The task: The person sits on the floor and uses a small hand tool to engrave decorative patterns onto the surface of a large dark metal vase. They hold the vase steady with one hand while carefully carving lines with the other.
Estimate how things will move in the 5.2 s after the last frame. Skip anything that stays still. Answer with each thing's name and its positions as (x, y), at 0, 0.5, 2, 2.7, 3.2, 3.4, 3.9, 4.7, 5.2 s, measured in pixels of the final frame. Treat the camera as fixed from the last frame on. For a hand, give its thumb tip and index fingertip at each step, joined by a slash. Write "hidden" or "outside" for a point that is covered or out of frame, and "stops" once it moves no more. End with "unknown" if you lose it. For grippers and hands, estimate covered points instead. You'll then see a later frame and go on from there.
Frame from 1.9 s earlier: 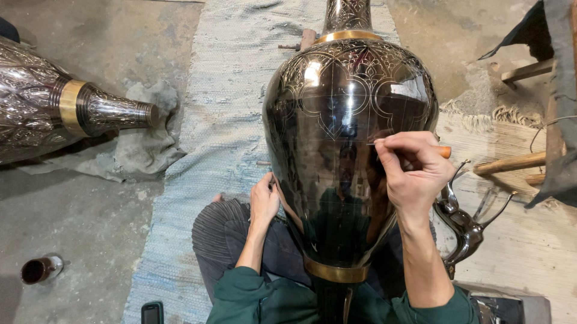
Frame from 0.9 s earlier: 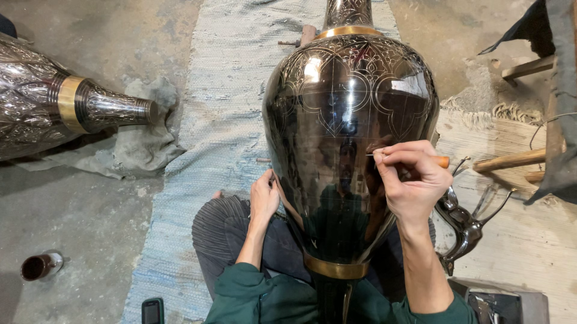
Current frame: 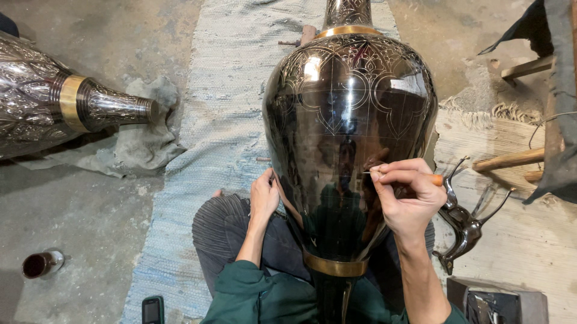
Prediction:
orange-handled engraving tool: (404, 176) (402, 177) hidden (416, 143) (413, 143) (413, 143) (413, 145) (410, 157) (407, 170)
left hand: (276, 176)/(277, 174) (275, 175)/(276, 171) (285, 164)/(269, 143) (270, 182)/(270, 173) (271, 181)/(272, 174) stops
right hand: (373, 171)/(381, 177) (372, 172)/(379, 178) (412, 178)/(400, 177) (384, 138)/(398, 125) (384, 136)/(393, 132) (382, 136)/(392, 136) (382, 138)/(390, 142) (379, 150)/(388, 157) (377, 164)/(386, 170)

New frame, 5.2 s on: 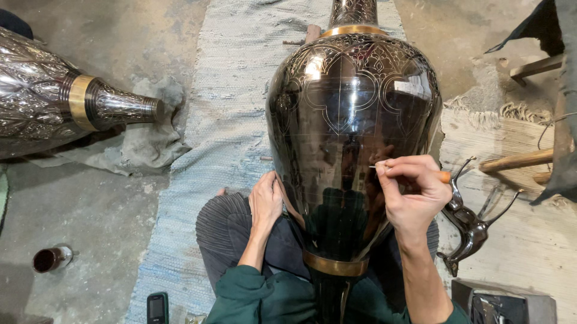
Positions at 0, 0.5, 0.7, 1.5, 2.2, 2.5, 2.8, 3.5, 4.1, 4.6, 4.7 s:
orange-handled engraving tool: (410, 172) (408, 181) (407, 182) (430, 204) (422, 204) (430, 202) (428, 200) (445, 190) (430, 147) stops
left hand: (275, 180)/(276, 178) (275, 180)/(275, 181) (275, 179)/(276, 178) (268, 154)/(290, 146) (286, 173)/(269, 148) (272, 169)/(269, 152) (270, 167)/(290, 157) (273, 176)/(277, 163) stops
right hand: (380, 165)/(388, 171) (377, 175)/(385, 180) (377, 176)/(385, 183) (407, 189)/(429, 173) (426, 180)/(420, 172) (427, 180)/(420, 174) (426, 179)/(415, 185) (428, 179)/(435, 166) (399, 141)/(419, 122) (393, 139)/(406, 137) (393, 139)/(405, 138)

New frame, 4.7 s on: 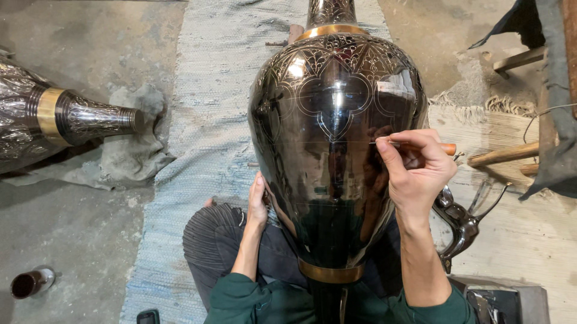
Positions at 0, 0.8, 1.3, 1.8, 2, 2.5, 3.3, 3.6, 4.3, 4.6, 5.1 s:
orange-handled engraving tool: (413, 146) (411, 152) (410, 159) (409, 166) (409, 169) (407, 175) (405, 181) (405, 183) (421, 197) (424, 199) (430, 195)
left hand: (259, 178)/(270, 165) (260, 177)/(271, 167) (260, 175)/(271, 165) (260, 176)/(269, 164) (261, 174)/(271, 164) (261, 175)/(270, 164) (260, 177)/(270, 165) (259, 176)/(270, 164) (257, 155)/(284, 150) (255, 163)/(272, 150) (263, 175)/(261, 156)
right hand: (380, 139)/(392, 138) (379, 147)/(390, 148) (378, 154)/(388, 155) (377, 160)/(388, 161) (377, 163)/(388, 164) (375, 170)/(386, 172) (373, 176)/(384, 180) (373, 178)/(384, 182) (396, 181)/(418, 160) (407, 183)/(420, 164) (416, 179)/(424, 161)

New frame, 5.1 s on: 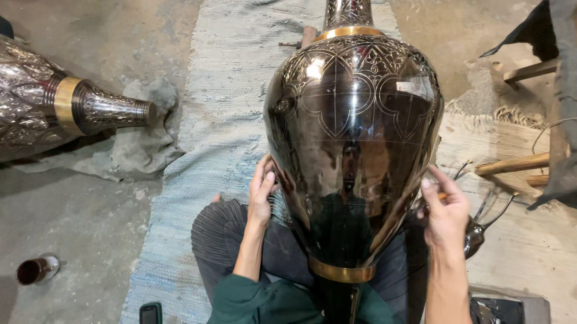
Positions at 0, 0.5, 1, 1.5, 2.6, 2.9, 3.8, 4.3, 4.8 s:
large dark metal vase, partly engraved: (351, 147) (350, 146) (350, 145) (349, 144) (348, 145) (348, 145) (347, 149) (348, 146) (339, 146)
orange-handled engraving tool: (435, 199) (411, 145) (411, 145) (410, 153) (405, 179) (404, 186) (428, 204) (408, 214) (423, 149)
left hand: (270, 173)/(268, 154) (267, 172)/(279, 175) (267, 171)/(281, 176) (266, 171)/(281, 173) (266, 171)/(282, 177) (267, 170)/(282, 176) (265, 157)/(281, 146) (283, 168)/(264, 140) (259, 171)/(271, 168)
right hand: (423, 183)/(430, 166) (379, 138)/(392, 126) (378, 138)/(388, 140) (378, 147)/(387, 148) (374, 172)/(383, 174) (373, 178)/(381, 181) (413, 184)/(427, 170) (414, 190)/(409, 183) (395, 143)/(410, 129)

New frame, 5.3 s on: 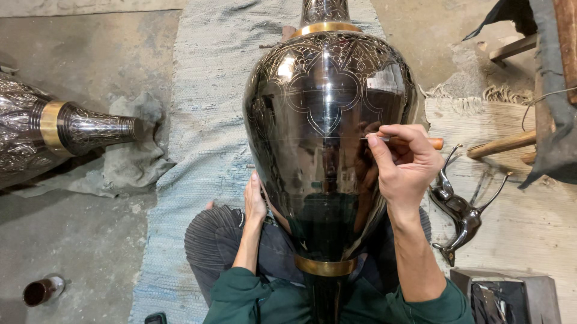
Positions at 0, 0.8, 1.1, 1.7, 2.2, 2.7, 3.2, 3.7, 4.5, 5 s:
orange-handled engraving tool: (402, 141) (399, 153) (398, 159) (396, 170) (394, 178) (407, 193) (401, 200) (403, 151) (395, 137) (395, 143)
left hand: (252, 174)/(265, 170) (252, 173)/(268, 174) (252, 173)/(266, 169) (252, 173)/(267, 169) (252, 172)/(268, 170) (245, 157)/(269, 145) (257, 172)/(251, 154) (249, 172)/(260, 167) stops
right hand: (372, 135)/(382, 129) (370, 147)/(379, 147) (368, 153)/(378, 152) (367, 166)/(374, 165) (366, 175)/(373, 174) (380, 182)/(400, 158) (406, 177)/(402, 165) (377, 149)/(393, 126) (365, 133)/(377, 125) (365, 136)/(375, 132)

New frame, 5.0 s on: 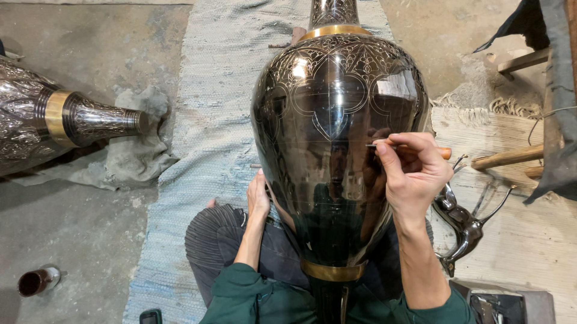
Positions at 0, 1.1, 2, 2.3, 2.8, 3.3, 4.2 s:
orange-handled engraving tool: (409, 149) (408, 161) (406, 180) (406, 184) (426, 189) (423, 201) (386, 250)
left hand: (259, 170)/(269, 170) (259, 169)/(270, 171) (260, 169)/(269, 172) (260, 169)/(270, 173) (259, 165)/(275, 164) (259, 167)/(280, 155) (275, 216)/(279, 202)
right hand: (380, 142)/(390, 138) (379, 155)/(387, 154) (377, 173)/(386, 176) (376, 178)/(385, 181) (407, 183)/(414, 168) (399, 189)/(417, 168) (390, 225)/(388, 213)

